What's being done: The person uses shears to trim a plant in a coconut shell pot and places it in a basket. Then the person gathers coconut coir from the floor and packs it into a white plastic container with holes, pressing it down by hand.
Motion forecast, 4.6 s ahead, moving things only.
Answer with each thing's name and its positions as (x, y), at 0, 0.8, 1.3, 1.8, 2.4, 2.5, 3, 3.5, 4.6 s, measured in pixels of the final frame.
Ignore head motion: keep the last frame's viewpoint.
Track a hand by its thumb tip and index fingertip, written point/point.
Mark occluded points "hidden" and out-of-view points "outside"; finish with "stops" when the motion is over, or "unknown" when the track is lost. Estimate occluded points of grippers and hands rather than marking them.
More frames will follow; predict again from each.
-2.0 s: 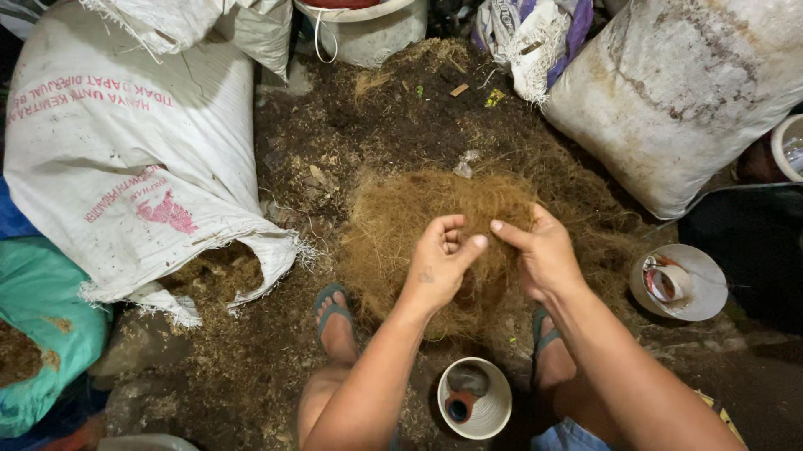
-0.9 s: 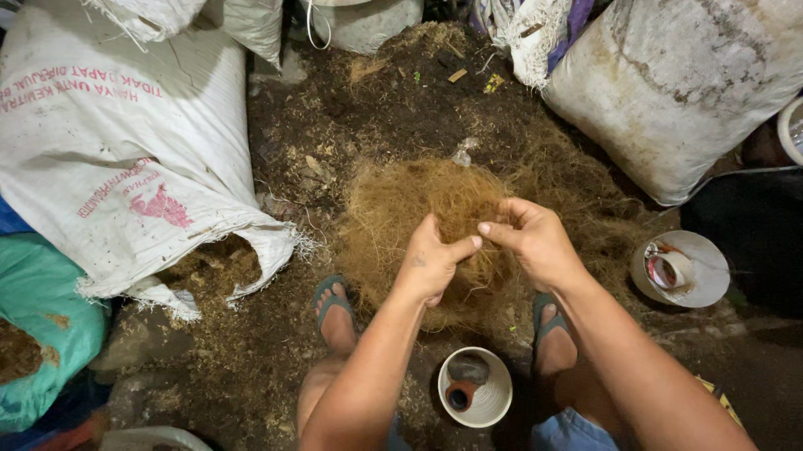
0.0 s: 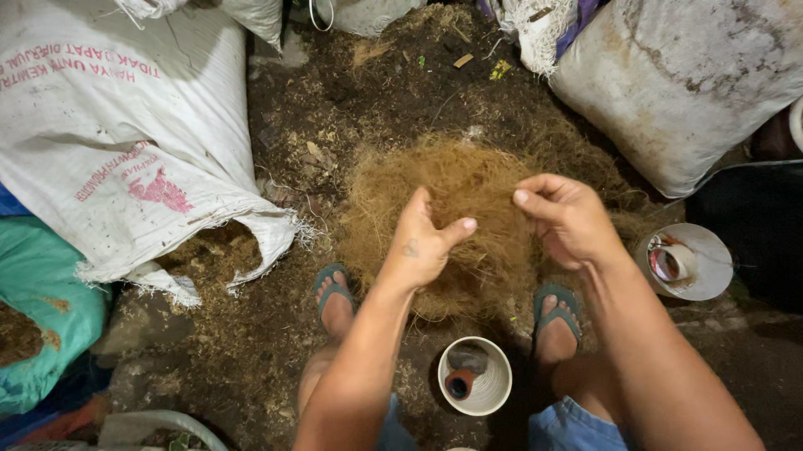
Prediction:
brown coconut coir clump: (467, 210) (467, 202) (477, 218) (497, 217) (554, 205) (560, 207) (448, 204) (416, 201) (414, 207)
left hand: (475, 221)/(460, 184) (474, 242)/(460, 183) (468, 263)/(471, 241) (492, 282)/(481, 275) (489, 282)/(493, 273) (470, 259)/(472, 246) (324, 176)/(317, 164) (321, 174)/(310, 163) (399, 176)/(392, 167)
right hand: (522, 196)/(519, 191) (492, 189)/(474, 165) (504, 208)/(473, 185) (490, 210)/(483, 198) (578, 171)/(563, 172) (612, 162)/(598, 159) (588, 157)/(561, 150) (516, 209)/(488, 185) (420, 207)/(415, 190)

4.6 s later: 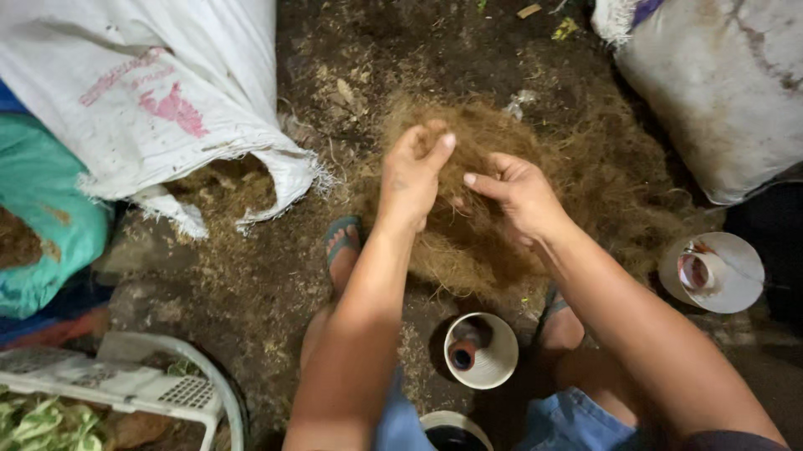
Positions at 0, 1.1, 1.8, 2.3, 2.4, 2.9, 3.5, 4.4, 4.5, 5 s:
brown coconut coir clump: (462, 175) (475, 174) (468, 192) (472, 194) (473, 194) (476, 186) (496, 175) (473, 188) stops
left hand: (455, 137)/(444, 124) (401, 133)/(412, 148) (421, 197)/(413, 171) (455, 231)/(456, 210) (452, 227)/(453, 211) (500, 262)/(468, 229) (457, 182)/(446, 188) (470, 142)/(469, 144) (463, 140)/(459, 141) (495, 238)/(483, 229)
right hand: (469, 177)/(464, 156) (527, 153)/(517, 131) (484, 229)/(450, 208) (485, 227)/(474, 210) (484, 229)/(472, 212) (457, 176)/(457, 172) (573, 120)/(569, 121) (479, 157)/(471, 150) (481, 161)/(477, 151) (581, 152)/(596, 144)

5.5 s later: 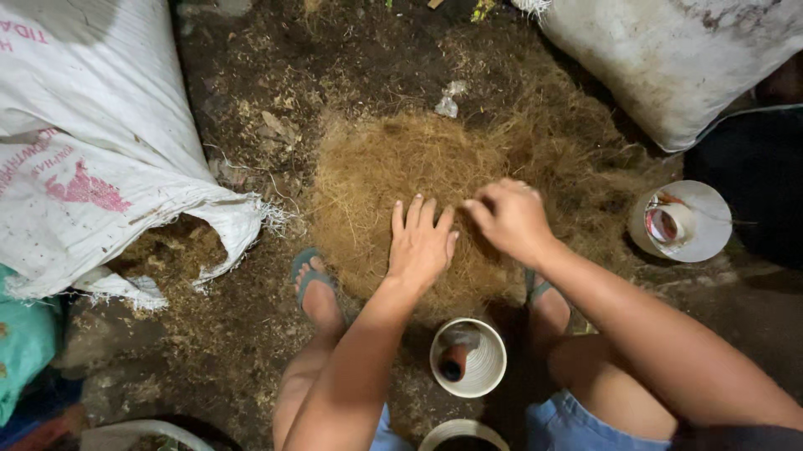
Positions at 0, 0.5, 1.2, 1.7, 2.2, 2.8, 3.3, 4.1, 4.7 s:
left hand: (455, 234)/(446, 207) (457, 234)/(443, 209) (487, 245)/(466, 200) (492, 271)/(476, 211) (492, 254)/(469, 203) (496, 266)/(475, 205) (494, 244)/(457, 197) (498, 258)/(460, 200) (458, 240)/(413, 186)
right hand: (470, 202)/(483, 196) (487, 203)/(490, 200) (493, 209)/(513, 202) (487, 220)/(497, 217) (484, 236)/(490, 233) (484, 249)/(489, 244) (485, 216)/(502, 223) (480, 202)/(496, 210) (449, 174)/(469, 159)

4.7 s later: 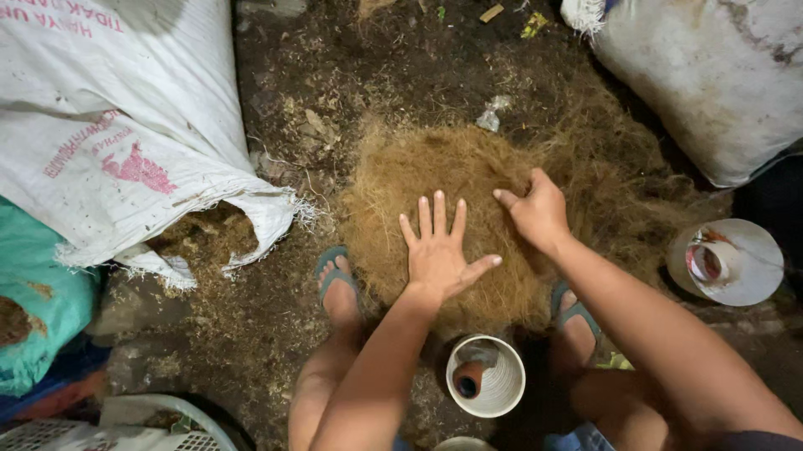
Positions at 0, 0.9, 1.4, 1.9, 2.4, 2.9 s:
left hand: (499, 257)/(459, 198) (441, 237)/(421, 199) (457, 227)/(417, 177) (191, 376)/(195, 367) outside (277, 409)/(274, 403)
right hand: (496, 189)/(518, 176) (447, 272)/(444, 213) (463, 276)/(451, 209) (664, 187)/(673, 166) (757, 228)/(739, 221) (503, 303)/(499, 279)

